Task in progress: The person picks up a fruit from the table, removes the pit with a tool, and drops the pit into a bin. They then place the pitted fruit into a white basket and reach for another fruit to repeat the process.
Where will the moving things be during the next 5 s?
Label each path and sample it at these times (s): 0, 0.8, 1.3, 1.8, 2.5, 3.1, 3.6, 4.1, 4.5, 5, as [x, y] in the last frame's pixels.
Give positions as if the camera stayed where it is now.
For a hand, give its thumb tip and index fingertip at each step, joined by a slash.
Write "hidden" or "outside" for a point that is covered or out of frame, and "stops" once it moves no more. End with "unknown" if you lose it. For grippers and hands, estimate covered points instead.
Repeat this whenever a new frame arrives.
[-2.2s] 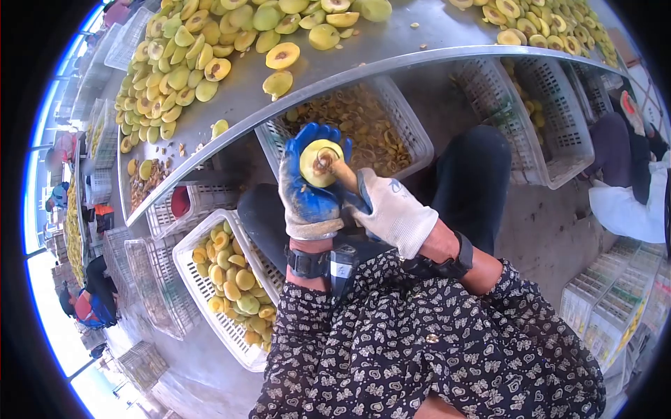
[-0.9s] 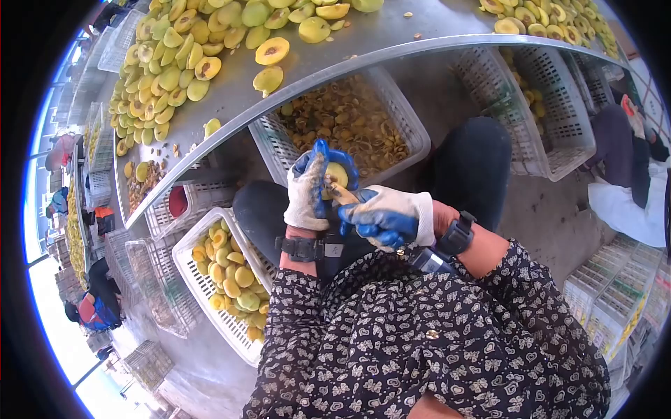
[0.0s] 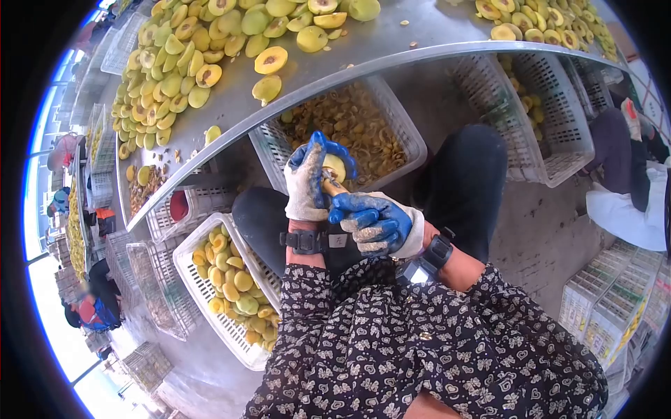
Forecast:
wooden-handled pitting tool: [334, 189] [363, 171] [368, 152] [320, 165] [331, 199] [341, 168] [361, 174] [363, 169] [360, 158] [318, 174]
yellow-green peach half: [270, 60] [270, 60] [283, 60] [279, 155] [322, 178] [296, 171] hidden hidden hidden hidden
yellow-green peach half: [266, 88] [266, 88] [266, 88] [266, 88] [266, 88] [266, 88] [266, 88] [278, 84] [241, 127] [288, 163]
left hand: [314, 139]/[334, 152] [187, 236]/[183, 236] [284, 63]/[268, 55] [242, 143]/[268, 124] [303, 145]/[319, 156] [270, 150]/[286, 146] [204, 274]/[198, 276] [288, 89]/[259, 88] [210, 123]/[238, 100] [261, 154]/[278, 131]
right hand: [347, 196]/[343, 216] [368, 185]/[375, 179] [366, 171]/[377, 171] [326, 194]/[338, 179] [330, 219]/[337, 225] [356, 183]/[347, 200] [361, 188]/[369, 187] [366, 185]/[372, 186] [359, 174]/[368, 175] [327, 202]/[338, 188]

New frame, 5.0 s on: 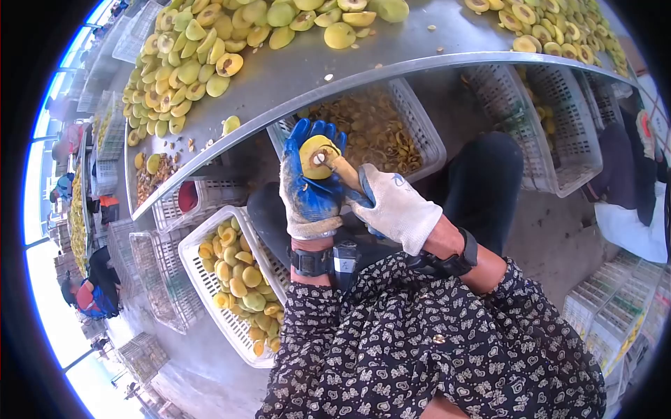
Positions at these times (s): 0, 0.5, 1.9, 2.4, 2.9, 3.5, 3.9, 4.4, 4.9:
wooden-handled pitting tool: [345, 171] [360, 150] [348, 193] [354, 205] [351, 200] [364, 171] [390, 170] outside outside
yellow-green peach half: [318, 157] [340, 170] [330, 178] [340, 184] [344, 179] [307, 170] hidden hidden hidden
heap of peach halves: [294, 10] [294, 10] [294, 10] [294, 10] [294, 10] [294, 10] [294, 10] [294, 10] outside
left hand: [288, 146]/[306, 125] [328, 161]/[328, 135] [299, 162]/[335, 153] [316, 155]/[341, 163] [323, 144]/[349, 159] [286, 149]/[298, 148] [215, 266]/[211, 268] outside outside
right hand: [353, 199]/[364, 186] [348, 166]/[349, 171] [356, 222]/[366, 208] [355, 225]/[362, 235] [362, 211]/[356, 234] [382, 187]/[372, 208] [399, 186]/[401, 176] [429, 14]/[428, 13] outside

